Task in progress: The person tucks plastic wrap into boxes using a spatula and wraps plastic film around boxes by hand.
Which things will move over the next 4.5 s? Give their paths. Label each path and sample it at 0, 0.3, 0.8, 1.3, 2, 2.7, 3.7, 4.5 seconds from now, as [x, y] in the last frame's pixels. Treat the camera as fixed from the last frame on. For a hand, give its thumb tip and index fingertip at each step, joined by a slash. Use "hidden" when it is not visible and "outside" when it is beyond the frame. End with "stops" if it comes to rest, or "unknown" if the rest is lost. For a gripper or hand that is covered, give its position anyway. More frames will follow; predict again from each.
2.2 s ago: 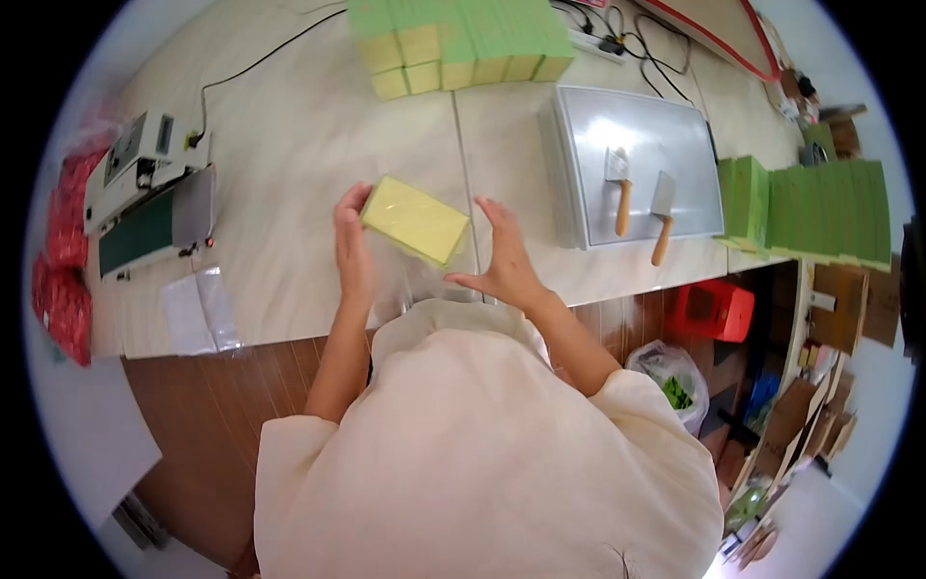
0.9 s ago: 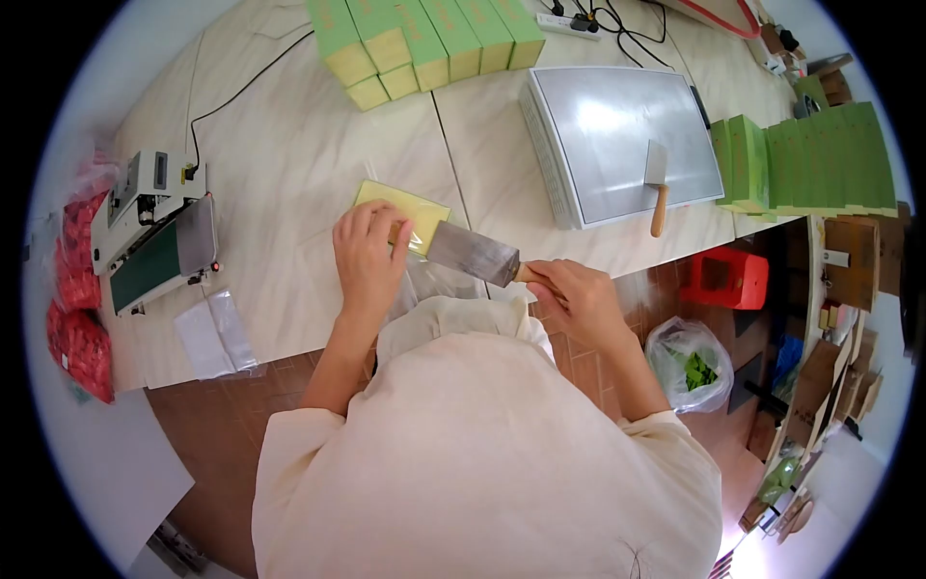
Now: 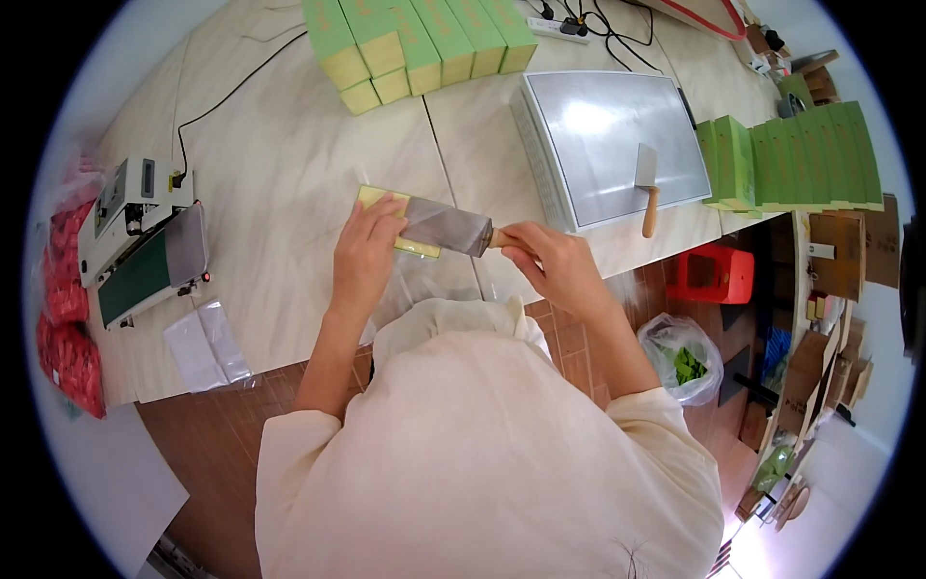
metal spatula with wooden handle: [470, 233] [515, 248] [440, 226] [412, 244] [416, 241] [446, 269] [475, 246] [400, 235]
left hand: [396, 227]/[398, 223] [392, 228]/[392, 224] [346, 251]/[352, 226] [387, 265]/[398, 241] [402, 234]/[401, 229] [399, 217]/[391, 214] [320, 208]/[361, 181] [321, 209]/[375, 182]
right hand: [510, 250]/[511, 235] [552, 265]/[554, 248] [485, 249]/[488, 235] [465, 258]/[465, 241] [464, 257]/[463, 241] [499, 275]/[497, 260] [522, 271]/[519, 253] [452, 249]/[451, 234]

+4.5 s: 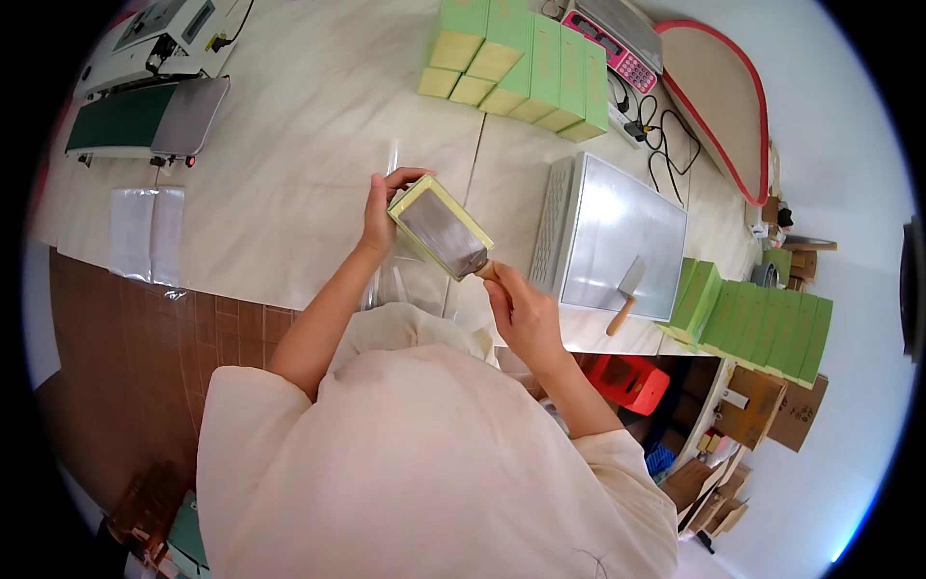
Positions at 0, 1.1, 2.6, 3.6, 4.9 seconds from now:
green box with yellow ends: [438, 227] [439, 228] [437, 221] [415, 218] [473, 244]
metal spatula with wooden handle: [462, 252] [470, 250] [603, 268] stops
left hand: [372, 172]/[429, 175] [374, 170]/[427, 175] [358, 238]/[375, 238] [355, 198]/[374, 170] [456, 258]/[453, 245]
right hand: [486, 283]/[492, 270] [492, 278]/[498, 270] [405, 236]/[435, 178] [419, 259]/[465, 212] [621, 310]/[628, 318]

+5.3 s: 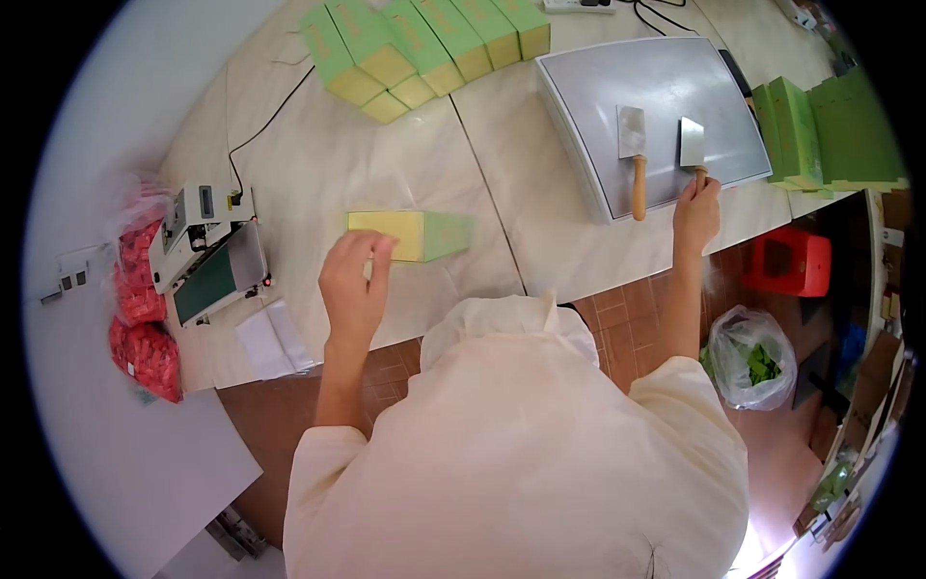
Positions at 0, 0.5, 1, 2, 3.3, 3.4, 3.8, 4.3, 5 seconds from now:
green box with yellow ends: [405, 236] [415, 234] [405, 234] [390, 232] [387, 234] [390, 234] [396, 238] [394, 236] [461, 174]
metal spatula with wooden handle: [694, 159] [519, 225] [483, 245] [431, 247] [426, 225] [423, 224] [426, 228] [650, 140] [687, 162]
left hand: [395, 244]/[391, 245] [411, 217]/[402, 222] [396, 219]/[389, 216] [379, 247]/[374, 242] [378, 208]/[369, 193] [384, 206]/[377, 194] [388, 227]/[382, 227] [365, 264]/[330, 210] [484, 214]/[426, 182]
right hand: [689, 178]/[701, 185] [552, 242]/[559, 230] [518, 258]/[525, 250] [471, 264]/[471, 259] [462, 237]/[468, 232] [459, 237]/[465, 231] [458, 237]/[471, 236] [662, 176]/[664, 178] [480, 226]/[516, 182]

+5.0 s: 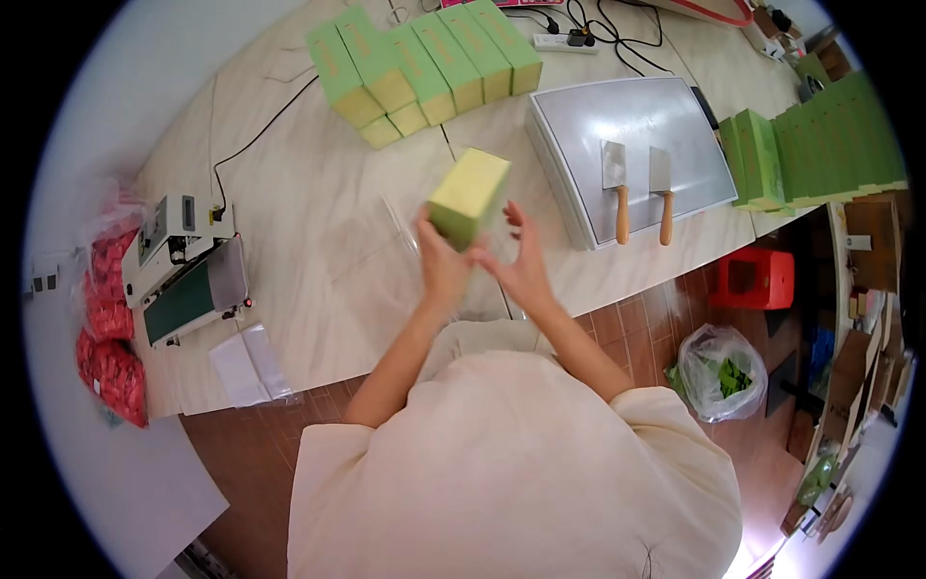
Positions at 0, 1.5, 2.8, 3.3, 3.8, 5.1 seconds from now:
green box with yellow ends: [467, 198] [414, 240] [414, 237] [407, 240] stops
metal spatula with wooden handle: [618, 187] [596, 188] [479, 238] [490, 216] [442, 252] [446, 283]
left hand: [485, 237]/[431, 205] [445, 248]/[434, 249] [405, 242]/[407, 240] [395, 253]/[398, 245] [386, 275]/[389, 238] [398, 229]/[394, 227]
right hand: [484, 247]/[517, 208] [607, 205]/[614, 205] [509, 246]/[518, 237] [518, 232]/[525, 220] [468, 265]/[470, 253] [478, 292]/[474, 277]

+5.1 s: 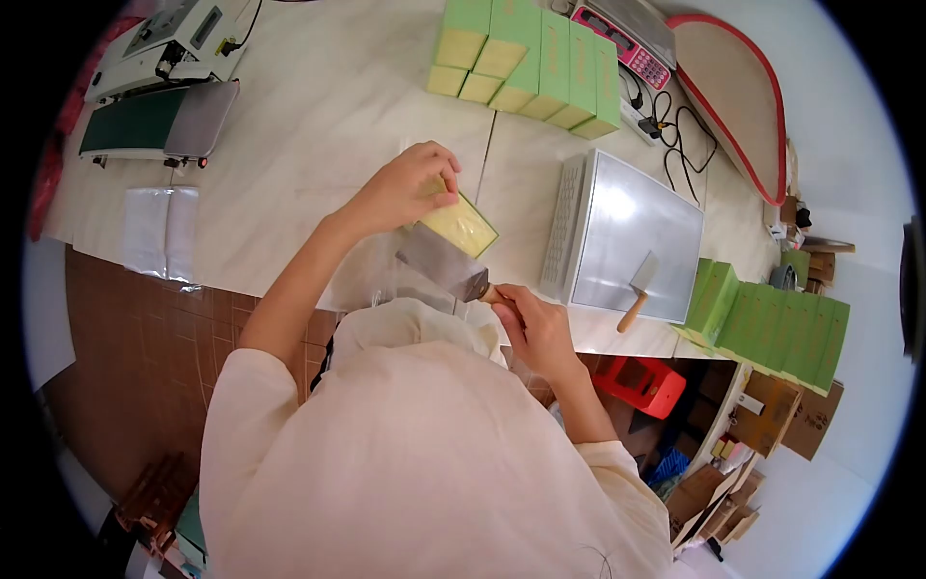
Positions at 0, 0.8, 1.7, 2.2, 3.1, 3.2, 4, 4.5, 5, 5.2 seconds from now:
green box with yellow ends: [453, 221] [451, 216] [452, 217] [452, 217] [452, 210] [449, 209] [452, 198] [527, 167] [543, 26] [536, 42]
metal spatula with wooden handle: [463, 278] [509, 284] [465, 231] [473, 237] [476, 231] [475, 230] [616, 262] stops
left hand: [450, 200]/[445, 194] [387, 156]/[421, 156] [380, 155]/[421, 158] [379, 156]/[417, 160] [381, 154]/[416, 159] [379, 152]/[415, 158] [405, 138]/[440, 142] [395, 158]/[391, 145] [378, 191]/[379, 181] [376, 192]/[380, 183]
right hand: [497, 307]/[502, 292] [529, 318]/[534, 294] [489, 264]/[489, 241] [495, 269]/[501, 242] [495, 261]/[502, 246] [503, 257]/[509, 243] [498, 258]/[539, 237] [549, 188]/[569, 182] [539, 19]/[564, 9] [566, 60]/[591, 52]

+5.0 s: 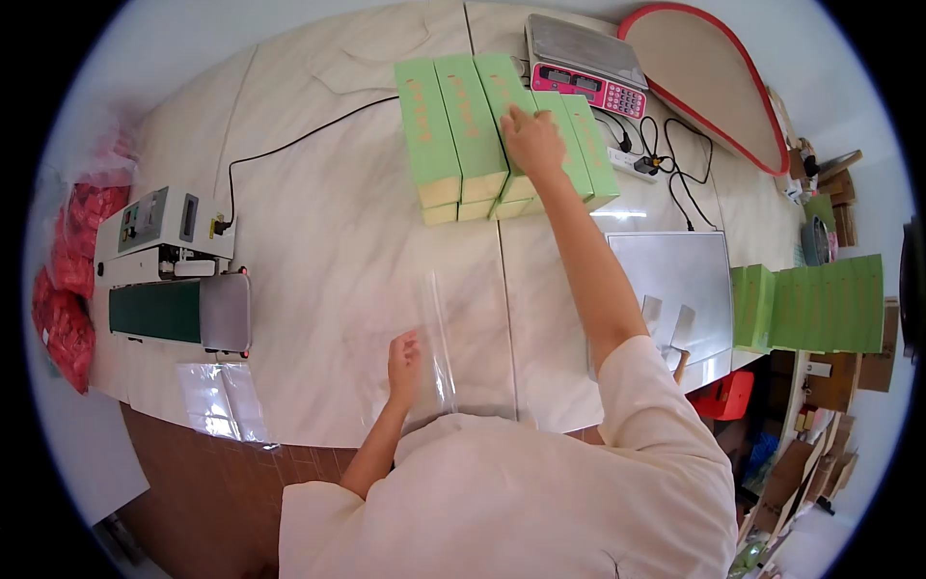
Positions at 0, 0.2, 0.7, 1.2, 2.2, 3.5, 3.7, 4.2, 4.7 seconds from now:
green box with yellow ends: [509, 123] [510, 149] stops
green box with yellow ends: [755, 307] [755, 307] [755, 307] [760, 303] [603, 459] [419, 360] [420, 358] [424, 365] [420, 369]
clear plastic film sheet: [441, 347] [441, 347] [441, 347] [441, 347] [441, 347] [441, 347] [441, 347] [411, 358] [404, 364]
left hand: [416, 344]/[414, 333] [415, 345]/[415, 333] [450, 350]/[453, 338] [497, 388]/[495, 366] [569, 415]/[588, 416] [393, 383]/[366, 356] [393, 381]/[377, 356] [374, 376]/[347, 354] [371, 389]/[349, 370]
right hand: [503, 125]/[522, 99] [546, 166]/[567, 143] [718, 390]/[736, 392] [747, 315]/[773, 316] [611, 449]/[648, 465] [416, 382]/[422, 349] [416, 380]/[424, 348] [418, 385]/[426, 355] [397, 399]/[403, 370]

